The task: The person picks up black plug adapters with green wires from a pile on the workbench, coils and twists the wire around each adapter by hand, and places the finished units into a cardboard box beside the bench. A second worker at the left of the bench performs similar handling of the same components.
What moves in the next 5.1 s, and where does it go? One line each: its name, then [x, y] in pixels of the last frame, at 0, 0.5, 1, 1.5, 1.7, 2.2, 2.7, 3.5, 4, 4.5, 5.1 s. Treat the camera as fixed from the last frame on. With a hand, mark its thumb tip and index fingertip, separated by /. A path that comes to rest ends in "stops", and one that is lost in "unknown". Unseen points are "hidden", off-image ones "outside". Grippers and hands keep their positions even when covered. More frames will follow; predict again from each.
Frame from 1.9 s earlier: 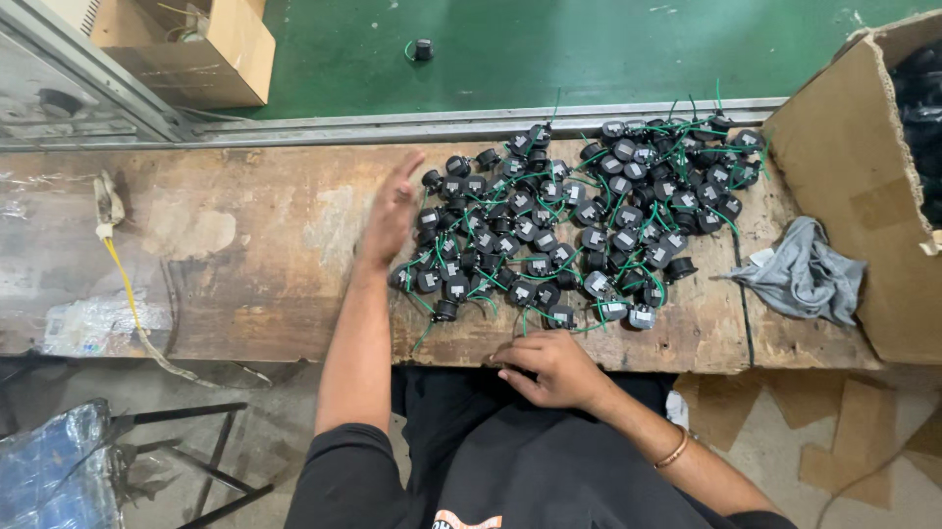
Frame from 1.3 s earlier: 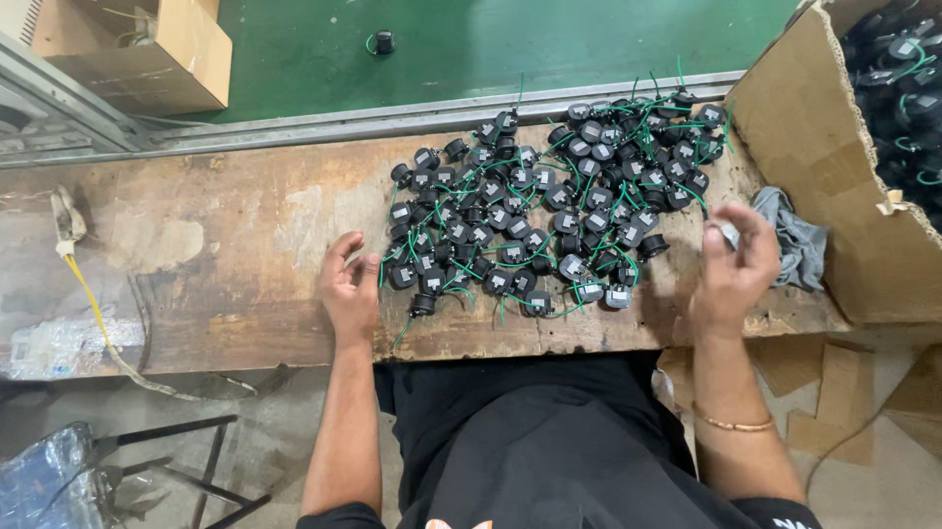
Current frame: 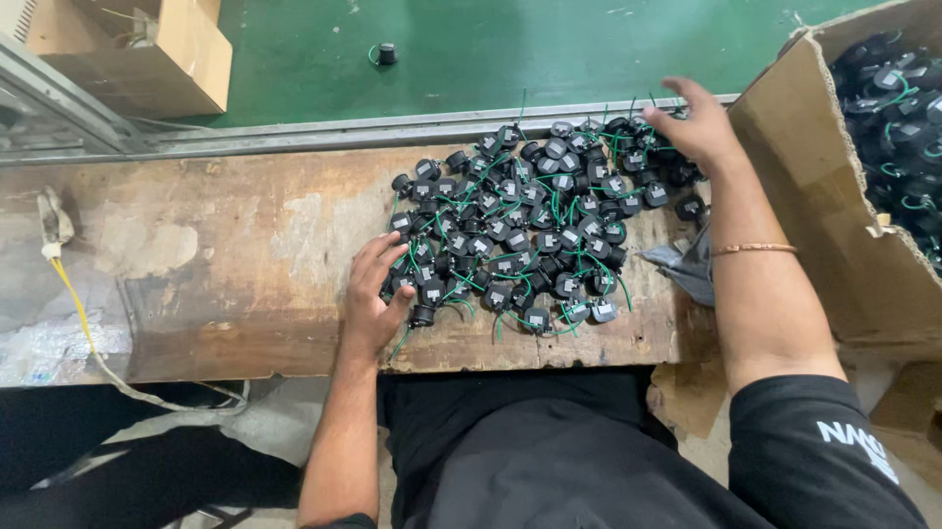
pile of black adapters with green wires: [533, 223] [522, 208] [532, 174] stops
black adapter with green wire: hidden hidden hidden [443, 182] [443, 182] [429, 213] [415, 209] [432, 99] [512, 72] [502, 41] outside
left hand: [418, 286]/[405, 246] [423, 248]/[411, 214] [417, 203]/[414, 187] [421, 166]/[427, 168] [421, 176]/[425, 182] [421, 239]/[434, 223] [421, 218]/[416, 202] [433, 101]/[425, 88] [508, 26]/outside [509, 15]/[491, 11] [477, 115]/[488, 94]
right hand: [636, 106]/[657, 72] [575, 138]/[577, 109] [605, 186]/[607, 151] [605, 216]/[607, 209] [600, 219]/[603, 211] [575, 251]/[572, 243] [643, 169]/[641, 125] [626, 101]/[617, 21] [516, 106]/[507, 50] [506, 53]/[501, 9] [625, 5]/outside

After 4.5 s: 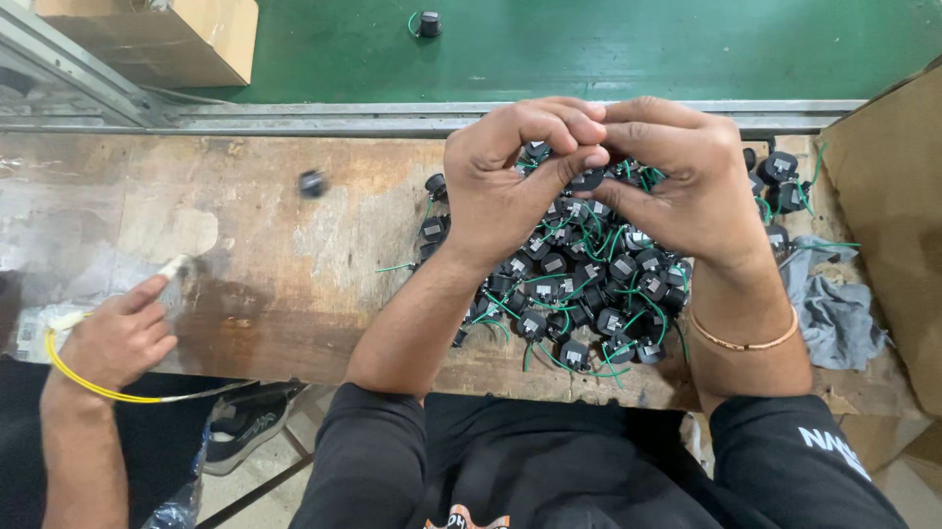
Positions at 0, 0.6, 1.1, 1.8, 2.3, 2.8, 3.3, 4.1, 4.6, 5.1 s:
black adapter with green wire: [586, 176] [812, 145] [736, 159] hidden hidden hidden hidden [750, 253] hidden hidden
black adapter with green wire: hidden [539, 183] [581, 172] [635, 173] [777, 160] [714, 169] [637, 215] [815, 212] hidden hidden
black adapter with green wire: hidden hidden hidden hidden [534, 175] [545, 187] [591, 237] [832, 297] hidden hidden
black adapter with green wire: hidden hidden hidden hidden hidden hidden hidden [535, 228] [562, 217] [566, 213]
left hand: [605, 154]/[578, 150] [528, 200]/[546, 174] [567, 166]/[579, 150] [621, 193]/[598, 175] [540, 186]/[518, 166] [532, 182]/[536, 164] [599, 214]/[604, 187] [522, 223]/[539, 215] [562, 204]/[565, 188] [569, 199]/[574, 186]
right hand: [589, 187]/[592, 133] [821, 185]/[866, 75] [675, 179]/[681, 119] [625, 197]/[626, 145] [715, 170]/[779, 71] [650, 221]/[656, 135] [597, 271]/[593, 207] [781, 338]/[805, 281] outside outside

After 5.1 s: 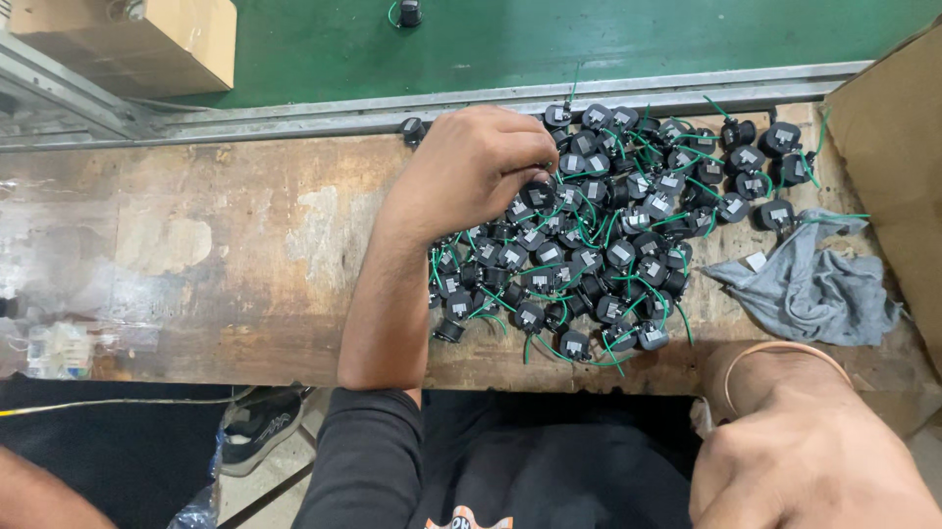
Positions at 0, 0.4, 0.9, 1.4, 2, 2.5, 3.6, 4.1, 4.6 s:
grey cloth rag: [810, 288] [810, 288] [810, 288] [810, 288] [810, 288] [810, 288] [784, 317] [766, 322] [799, 284]
black adapter with green wire: hidden hidden [856, 313] [568, 302] [602, 244] outside hidden hidden hidden
black adapter with green wire: [539, 194] [546, 188] [548, 174] [525, 283] [555, 218] outside hidden hidden hidden
black adapter with green wire: hidden hidden hidden hidden hidden hidden hidden [487, 253] [554, 216]
left hand: [542, 178]/[544, 164] [553, 175]/[554, 160] [533, 159]/[543, 147] [490, 243]/[501, 249] [531, 251]/[501, 218] [501, 192]/[454, 136] [397, 277]/[357, 235] [495, 280]/[508, 229] [515, 224]/[524, 221]
right hand: outside/[865, 522] [847, 520]/[852, 500] [818, 369]/[775, 216] [519, 333]/[500, 250] [542, 235]/[547, 167] [837, 136]/[909, 66] [791, 333]/[791, 353] [743, 350]/[761, 352] [579, 251]/[582, 204]

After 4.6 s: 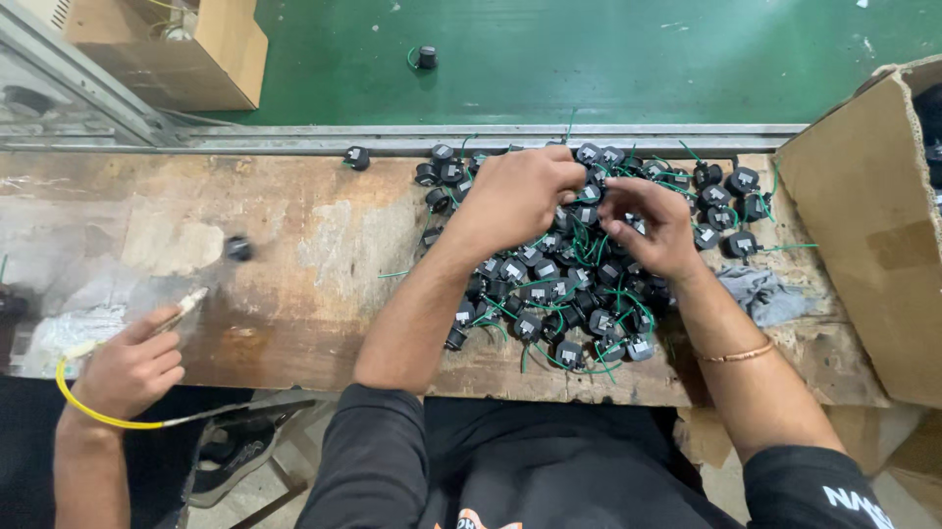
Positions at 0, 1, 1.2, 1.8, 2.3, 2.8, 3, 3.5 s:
black adapter with green wire: [590, 191] [650, 206] [670, 177] [648, 197] hidden hidden hidden hidden
black adapter with green wire: hidden hidden [582, 173] [627, 197] [632, 192] [694, 172] [682, 187] [656, 190]
left hand: [560, 196]/[567, 194] [638, 191]/[624, 173] [586, 187]/[587, 166] [629, 170]/[648, 157] [637, 176]/[636, 169] [604, 226]/[605, 199] [608, 231]/[608, 219] [595, 191]/[602, 184]
right hand: [607, 221]/[611, 183] [619, 211]/[634, 181] [651, 179]/[667, 147] [623, 223]/[629, 176] [627, 208]/[640, 173] [668, 182]/[700, 143] [654, 184]/[656, 170] [623, 218]/[627, 176]

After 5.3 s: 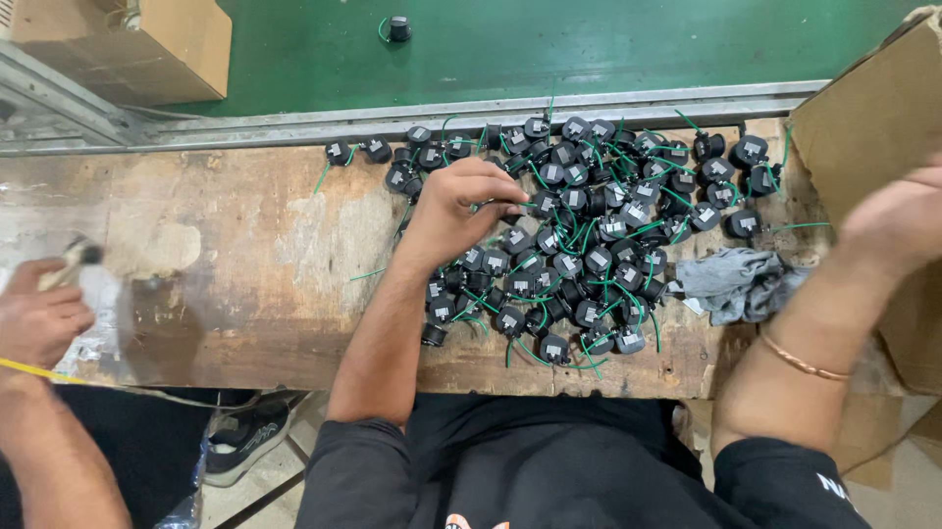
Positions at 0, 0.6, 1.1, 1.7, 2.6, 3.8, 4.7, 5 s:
black adapter with green wire: [542, 204] [548, 236] [573, 230] [557, 239] hidden hidden hidden hidden
black adapter with green wire: hidden hidden hidden [526, 237] [559, 238] [565, 243] hidden hidden
black adapter with green wire: hidden hidden hidden hidden hidden [536, 251] [622, 208] hidden
left hand: [511, 210]/[521, 198] [530, 244]/[531, 229] [505, 256]/[501, 223] [506, 233]/[511, 222] [530, 243]/[531, 219] [527, 244]/[527, 226] [539, 250]/[528, 228] [545, 248]/[544, 227]
right hand: [894, 119]/outside [543, 263]/[549, 215] [552, 238]/[582, 210] [532, 262]/[533, 189] [532, 257]/[545, 228] [535, 281]/[536, 222] [574, 230]/[593, 204] [539, 273]/[543, 240]

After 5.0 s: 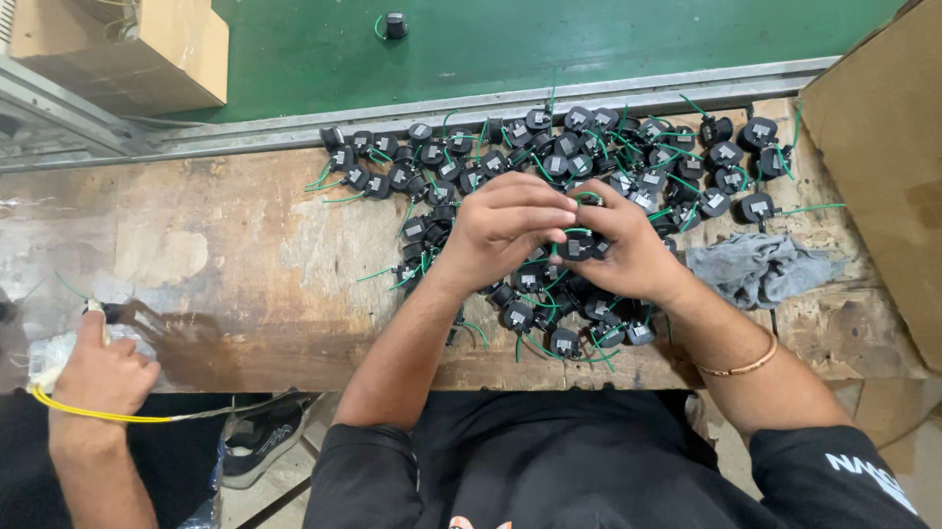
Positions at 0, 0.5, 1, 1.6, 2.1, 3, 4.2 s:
black adapter with green wire: [577, 245] [576, 249] [640, 210] [598, 241] [594, 245] [653, 201] [624, 231]
black adapter with green wire: hidden hidden [536, 262] [556, 210] [556, 235] [619, 181] [595, 207]
black adapter with green wire: hidden hidden hidden hidden hidden [478, 169] [558, 227]
left hand: [566, 236]/[566, 215] [584, 251]/[569, 228] [540, 274]/[533, 248] [545, 211]/[534, 205] [544, 215]/[555, 201] [484, 194]/[480, 191] [560, 208]/[534, 195]
right hand: [559, 263]/[562, 228] [561, 267]/[558, 235] [585, 214]/[617, 207] [560, 257]/[553, 201] [552, 262]/[557, 219] [609, 206]/[605, 170] [574, 240]/[579, 199]

